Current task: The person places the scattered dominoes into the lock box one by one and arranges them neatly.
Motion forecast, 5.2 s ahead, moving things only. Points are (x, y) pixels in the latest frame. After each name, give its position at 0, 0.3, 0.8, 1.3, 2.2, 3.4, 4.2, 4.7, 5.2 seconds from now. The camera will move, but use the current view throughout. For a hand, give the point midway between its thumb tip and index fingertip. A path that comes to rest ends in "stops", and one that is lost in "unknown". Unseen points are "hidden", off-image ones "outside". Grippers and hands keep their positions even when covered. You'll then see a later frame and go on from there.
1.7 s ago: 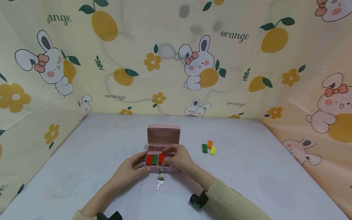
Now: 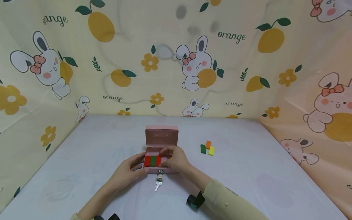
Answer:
right hand: (163, 159) (163, 159) (163, 159) (164, 157) (195, 145) (216, 149) (213, 153) stops

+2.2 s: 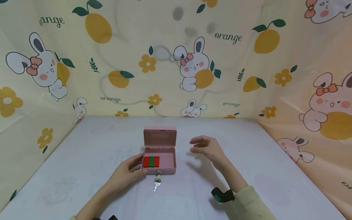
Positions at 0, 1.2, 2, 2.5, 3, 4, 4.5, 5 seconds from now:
yellow domino: hidden (210, 150) (206, 155) (206, 155) (206, 155) (206, 156) (205, 155) (202, 152)
right hand: (193, 146) (214, 148) (211, 153) (210, 154) (209, 155) (209, 154) (208, 152) (206, 151)

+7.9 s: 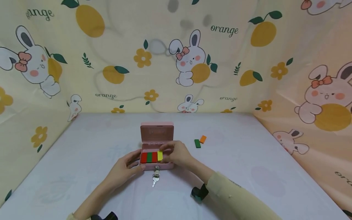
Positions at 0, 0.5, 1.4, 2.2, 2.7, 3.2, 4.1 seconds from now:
right hand: (163, 155) (162, 155) (162, 155) (162, 156) (161, 156) (162, 156) (170, 148)

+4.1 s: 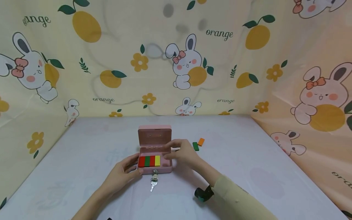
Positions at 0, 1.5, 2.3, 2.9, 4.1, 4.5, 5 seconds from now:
orange domino: (201, 142) (201, 142) (201, 142) (200, 144) (200, 143) (197, 140) (187, 139)
right hand: (167, 151) (207, 138) (205, 140) (204, 143) (204, 142) (202, 139) (191, 138)

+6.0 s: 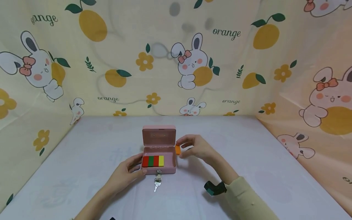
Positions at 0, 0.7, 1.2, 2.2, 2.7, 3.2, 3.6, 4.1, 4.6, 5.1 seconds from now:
orange domino: (178, 150) (171, 155) (166, 159) stops
right hand: (181, 149) (173, 156) (169, 158) (169, 160) (168, 160) (167, 160) (167, 159) (180, 148) (204, 146) (206, 148)

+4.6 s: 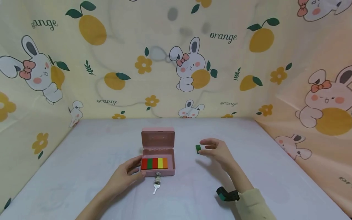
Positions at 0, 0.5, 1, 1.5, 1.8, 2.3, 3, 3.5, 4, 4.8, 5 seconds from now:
green domino: (198, 149) (198, 149) (198, 149) (198, 150) (198, 151) (198, 151) (191, 156) (186, 156) (179, 154) (169, 162) (169, 162)
right hand: (203, 147) (204, 149) (203, 148) (202, 149) (202, 149) (202, 150) (195, 155) (190, 155) (183, 153) (172, 161) (172, 161)

